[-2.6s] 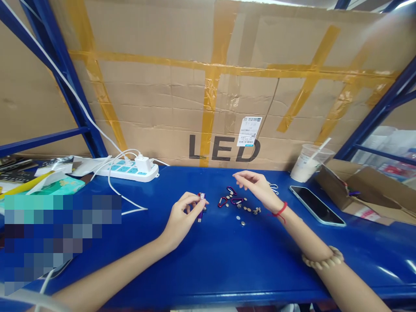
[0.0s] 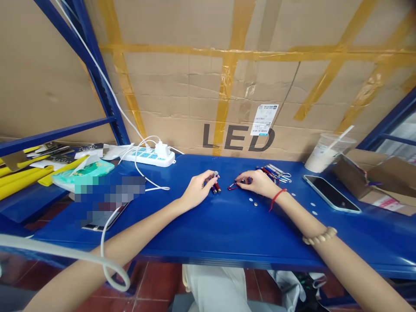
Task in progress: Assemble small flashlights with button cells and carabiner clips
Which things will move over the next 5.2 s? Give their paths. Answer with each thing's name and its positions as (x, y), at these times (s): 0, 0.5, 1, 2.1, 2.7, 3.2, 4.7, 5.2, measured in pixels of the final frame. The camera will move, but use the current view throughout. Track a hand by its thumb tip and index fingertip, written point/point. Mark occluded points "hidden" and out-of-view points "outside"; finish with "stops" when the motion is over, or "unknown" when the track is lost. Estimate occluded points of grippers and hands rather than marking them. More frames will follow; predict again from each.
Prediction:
purple mini flashlight: (211, 178) (216, 186) (219, 187) stops
left hand: (218, 178)/(221, 179) (222, 188)/(224, 187) stops
right hand: (237, 183)/(235, 183) (230, 181)/(228, 174) (227, 183)/(222, 180) (229, 189)/(225, 190) (254, 179)/(248, 177) (245, 179)/(246, 181) (233, 188)/(229, 185) (232, 188)/(227, 186)

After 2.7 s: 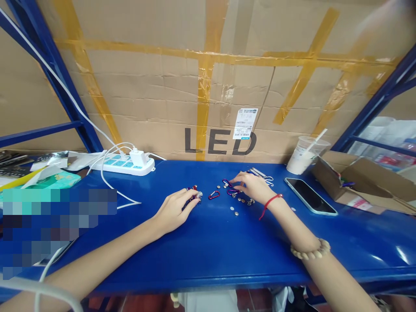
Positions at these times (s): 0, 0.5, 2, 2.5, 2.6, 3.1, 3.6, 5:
right hand: (236, 186)/(230, 184) (226, 186)/(227, 188) (209, 200)/(204, 198) (208, 200)/(202, 198) (208, 200)/(202, 197) (205, 203)/(201, 202) (205, 203)/(203, 204) (244, 178)/(241, 178)

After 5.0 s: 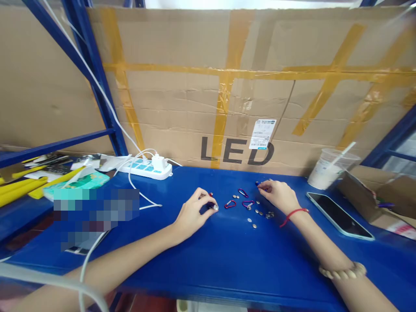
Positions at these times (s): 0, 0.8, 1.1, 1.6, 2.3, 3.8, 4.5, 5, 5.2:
left hand: (216, 207)/(216, 207) (219, 209)/(216, 208) (215, 204)/(213, 201) (214, 203)/(216, 198) (216, 210)/(222, 202) (220, 214)/(224, 209) (222, 215)/(224, 215) stops
right hand: (262, 189)/(258, 189) (254, 182)/(250, 182) (247, 187)/(244, 187) (254, 182)/(254, 186) (247, 213)/(247, 204) (238, 201)/(237, 202) (225, 210)/(220, 209) stops

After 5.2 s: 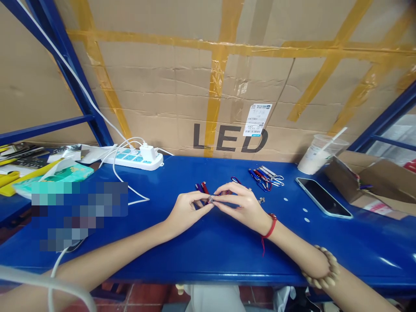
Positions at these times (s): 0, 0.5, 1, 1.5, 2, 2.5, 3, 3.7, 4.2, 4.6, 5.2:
purple mini flashlight: (205, 201) (203, 197) (196, 187) (187, 181) (190, 185) (198, 186) (203, 195) (207, 196) (210, 204) (210, 205) (206, 201)
left hand: (213, 204)/(215, 201) (212, 199)/(213, 196) (205, 184)/(207, 186) (196, 176)/(199, 178) (201, 180)/(201, 182) (204, 184)/(205, 184) (213, 195)/(212, 194) (213, 197)/(215, 192) (211, 205)/(218, 204) (212, 206)/(218, 203) (213, 202)/(217, 198)
right hand: (217, 203)/(212, 201) (244, 170)/(241, 170) (239, 192)/(240, 191) (231, 190)/(234, 192) (221, 194)/(224, 197) (222, 195)/(220, 196) (224, 189)/(218, 190) (220, 193)/(219, 195) (217, 204)/(220, 209) (219, 204)/(223, 212) (217, 200)/(220, 207)

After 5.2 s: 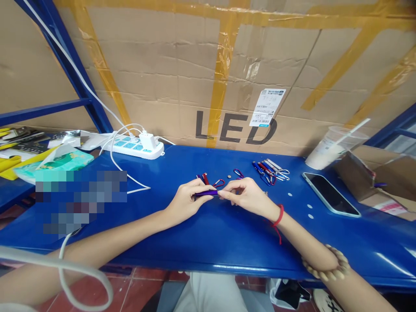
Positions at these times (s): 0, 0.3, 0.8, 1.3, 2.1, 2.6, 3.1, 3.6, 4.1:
purple mini flashlight: (206, 193) (206, 192) (200, 179) (192, 174) (191, 172) (190, 177) (192, 179) (193, 179) (198, 185)
left hand: (213, 195)/(217, 191) (213, 193)/(217, 190) (203, 177)/(206, 178) (196, 168)/(196, 178) (196, 168)/(193, 177) (204, 175)/(194, 178) (205, 180)/(196, 184) (207, 180)/(196, 184) (215, 187)/(200, 191)
right hand: (217, 193)/(220, 200) (218, 192)/(219, 191) (236, 174)/(236, 172) (235, 177)/(236, 180) (236, 183)/(236, 184) (238, 177)/(239, 176) (238, 180)/(240, 181) (232, 172)/(230, 173) (215, 199)/(213, 186)

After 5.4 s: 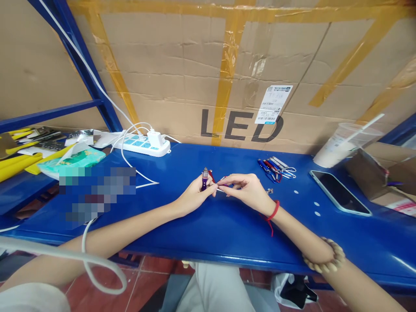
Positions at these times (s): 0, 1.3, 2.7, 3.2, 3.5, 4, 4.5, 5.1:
purple mini flashlight: (205, 180) (202, 178) (208, 180) (213, 183) (210, 181) (212, 192) (225, 167) (264, 163)
flashlight end cap: (218, 185) (217, 182) (227, 174) (222, 177) (219, 179) hidden hidden hidden
left hand: (220, 183)/(208, 186) (215, 180)/(204, 183) (213, 177)/(212, 187) (217, 183)/(216, 192) (216, 180)/(217, 189) (221, 193)/(223, 191) (215, 183)/(210, 177) (206, 177)/(206, 174)
right hand: (221, 188)/(217, 186) (219, 190)/(215, 183) (230, 177)/(224, 182) (226, 182)/(219, 182) (226, 183)/(217, 181) (219, 192)/(209, 183) (237, 169)/(228, 164) (265, 167)/(262, 163)

